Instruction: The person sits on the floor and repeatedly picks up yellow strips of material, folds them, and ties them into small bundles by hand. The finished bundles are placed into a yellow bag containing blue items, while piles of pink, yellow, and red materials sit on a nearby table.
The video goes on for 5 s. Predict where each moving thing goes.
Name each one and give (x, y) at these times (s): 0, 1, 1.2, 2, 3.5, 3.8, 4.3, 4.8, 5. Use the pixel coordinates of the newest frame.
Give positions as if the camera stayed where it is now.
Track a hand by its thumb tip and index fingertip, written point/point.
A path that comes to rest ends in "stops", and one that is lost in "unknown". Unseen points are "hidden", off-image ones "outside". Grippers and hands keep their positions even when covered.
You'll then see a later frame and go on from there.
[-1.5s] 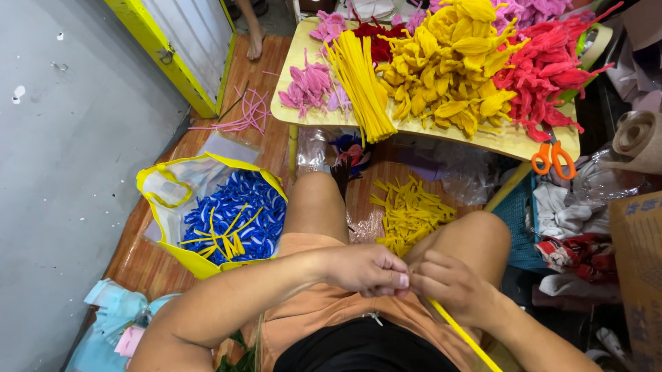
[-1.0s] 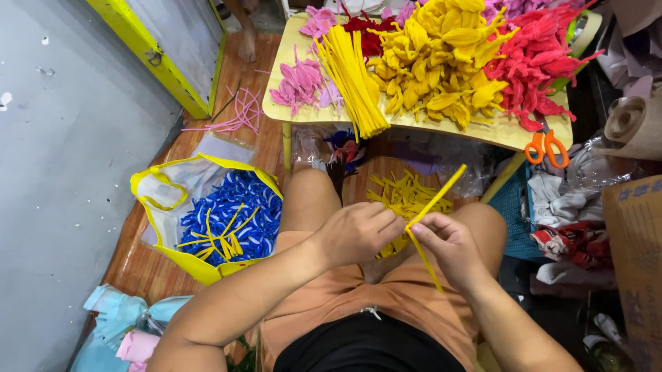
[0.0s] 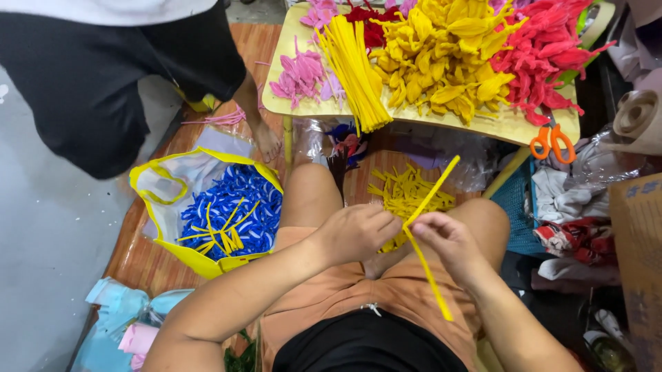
tied yellow pipe cleaner bundle: (404, 226) (416, 223) (416, 228) (347, 208) (248, 230) (253, 225) (247, 240) stops
bunch of yellow pipe cleaners: hidden hidden hidden hidden (371, 78) (365, 68) (372, 52) (327, 100) (314, 112)
left hand: (395, 227)/(393, 226) (408, 227)/(404, 227) (402, 233)/(406, 224) (322, 203)/(329, 205) (247, 206)/(241, 204) (249, 205)/(247, 203) (260, 191)/(259, 187) (327, 131)/(322, 118) (336, 132)/(331, 125)
right hand: (409, 225)/(406, 223) (418, 217)/(409, 223) (410, 229)/(408, 228) (328, 202)/(322, 197) (375, 92)/(381, 97) (367, 79)/(370, 83) (373, 68)/(381, 66) (338, 136)/(341, 135) (340, 147)/(338, 148)

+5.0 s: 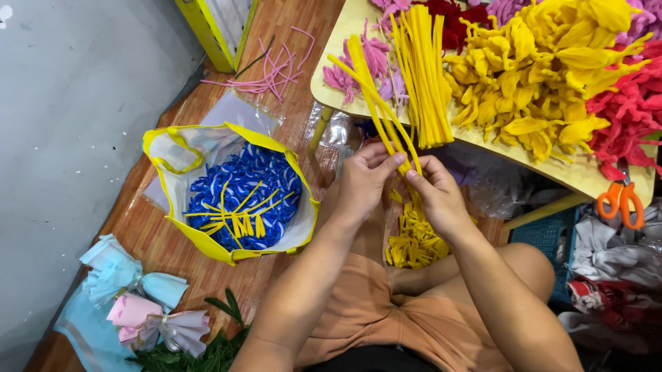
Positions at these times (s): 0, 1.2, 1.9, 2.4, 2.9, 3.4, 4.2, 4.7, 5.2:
bunch of yellow pipe cleaners: (385, 124) (414, 193) (461, 266) (474, 272) (442, 257) (448, 266) (449, 253) (446, 252) (462, 271)
left hand: (407, 154)/(400, 142) (409, 174)/(420, 183) (470, 212)/(484, 227) (481, 251)/(503, 265) (438, 208)/(437, 218) (465, 217)/(467, 226) (467, 205)/(471, 215) (464, 202)/(467, 210) (477, 215)/(474, 218)
right hand: (407, 171)/(403, 171) (412, 253)/(419, 261) (458, 272)/(443, 275) (469, 267)/(449, 274) (440, 304)/(442, 272) (441, 290)/(427, 266) (445, 273)/(433, 258) (434, 271)/(428, 259) (458, 285)/(461, 278)

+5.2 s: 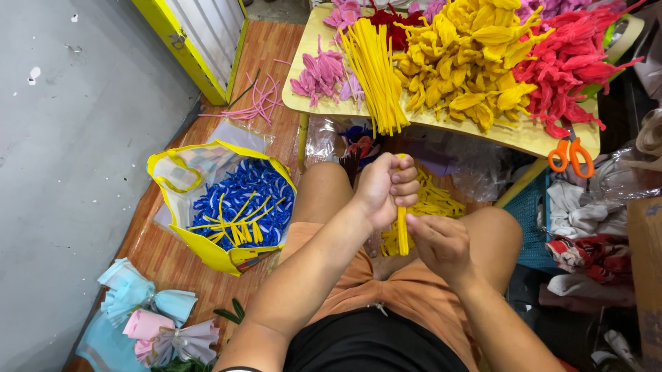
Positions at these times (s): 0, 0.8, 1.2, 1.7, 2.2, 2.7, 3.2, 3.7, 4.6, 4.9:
bunch of yellow pipe cleaners: (401, 212) (419, 203) (423, 197) (418, 205) (415, 206) (412, 203) (397, 198) (340, 149) (424, 183) (451, 203)
single yellow pipe cleaner: hidden hidden hidden hidden hidden hidden hidden (397, 117) (501, 245) (469, 216)
left hand: (405, 161)/(402, 164) (421, 175)/(429, 183) (425, 191)/(443, 189) (424, 176)/(436, 186) (423, 173)/(435, 181) (417, 172)/(430, 181) (393, 202)/(391, 196) (335, 151)/(347, 152) (423, 187)/(442, 189) (444, 204)/(471, 197)
right hand: (404, 226)/(401, 217) (412, 215)/(406, 212) (412, 211)/(417, 231) (409, 215)/(405, 213) (414, 218)/(407, 217) (404, 216)/(403, 215) (397, 207)/(405, 176) (391, 129)/(408, 123) (506, 213)/(506, 201) (472, 219)/(478, 215)

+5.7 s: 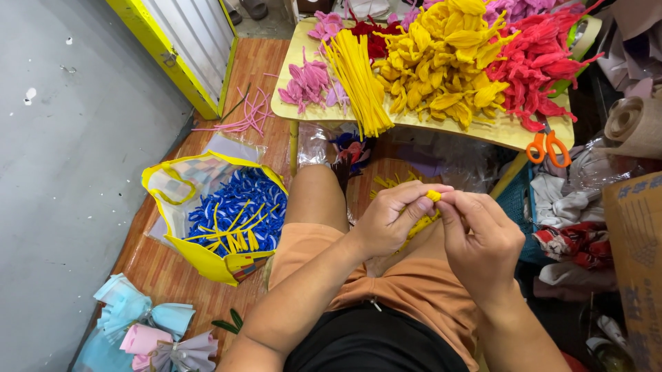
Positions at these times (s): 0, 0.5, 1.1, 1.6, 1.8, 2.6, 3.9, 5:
single yellow pipe cleaner: (435, 196) (442, 205) (411, 182) (454, 193) (440, 224) (442, 250) (459, 200) (431, 186)
left hand: (431, 194)/(451, 184) (429, 195)/(449, 185) (357, 153)/(373, 151) (379, 160)/(390, 171) (406, 179)/(412, 189) (430, 215)/(419, 224) (435, 216)/(437, 225) (396, 193)/(386, 197)
right hand: (439, 195)/(441, 196) (439, 204)/(449, 197) (469, 223)/(469, 215) (573, 194)/(560, 187) (480, 179)/(476, 178) (425, 192)/(422, 190) (536, 144)/(537, 146) (409, 204)/(416, 210)

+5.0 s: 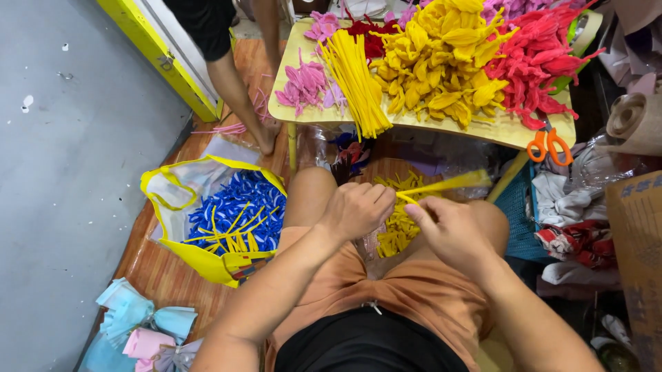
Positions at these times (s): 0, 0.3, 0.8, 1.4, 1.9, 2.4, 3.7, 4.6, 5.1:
single yellow pipe cleaner: (429, 189) (436, 213) (449, 306) (418, 232) (426, 250) (415, 233) (235, 220) hidden hidden
bunch of yellow pipe cleaners: hidden hidden hidden hidden hidden hidden (351, 91) (372, 61) (342, 160)
left hand: (394, 197)/(384, 202) (400, 215)/(390, 212) (406, 278)/(399, 290) (400, 240)/(391, 246) (411, 250)/(405, 267) (396, 234)/(398, 230) (240, 233)/(232, 224) (254, 219)/(256, 213) (343, 146)/(341, 131)
right hand: (408, 208)/(414, 214) (406, 209)/(405, 222) (417, 283)/(414, 282) (417, 241)/(416, 245) (408, 249)/(409, 250) (408, 235)/(406, 232) (355, 119)/(358, 114) (380, 83)/(383, 88) (385, 207)/(385, 203)

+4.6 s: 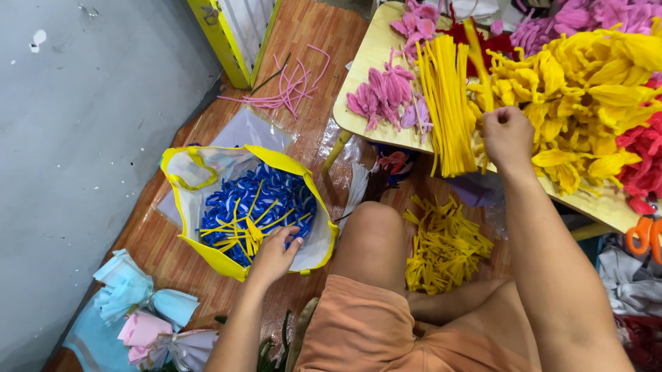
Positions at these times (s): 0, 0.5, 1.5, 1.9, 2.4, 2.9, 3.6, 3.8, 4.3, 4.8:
bunch of yellow pipe cleaners: (484, 88) (445, 223) (513, 295) (513, 353) outside (550, 331) (506, 300) (503, 295) (493, 271) (454, 245)
left hand: (299, 239)/(299, 230) (472, 225)/(452, 187) (554, 272)/(577, 287) (522, 227)/(534, 256) (565, 271)/(563, 304) (577, 321)/(595, 348) (507, 254)/(504, 272) (527, 260)/(518, 272) (517, 251)/(510, 261) (466, 224)/(460, 232)
right hand: (487, 118)/(486, 122) (479, 288)/(479, 281) (506, 345)/(497, 345) outside outside (531, 338)/(516, 347) (555, 352)/(565, 313) (499, 325)/(485, 299) (481, 298)/(463, 297) (448, 269)/(433, 273)

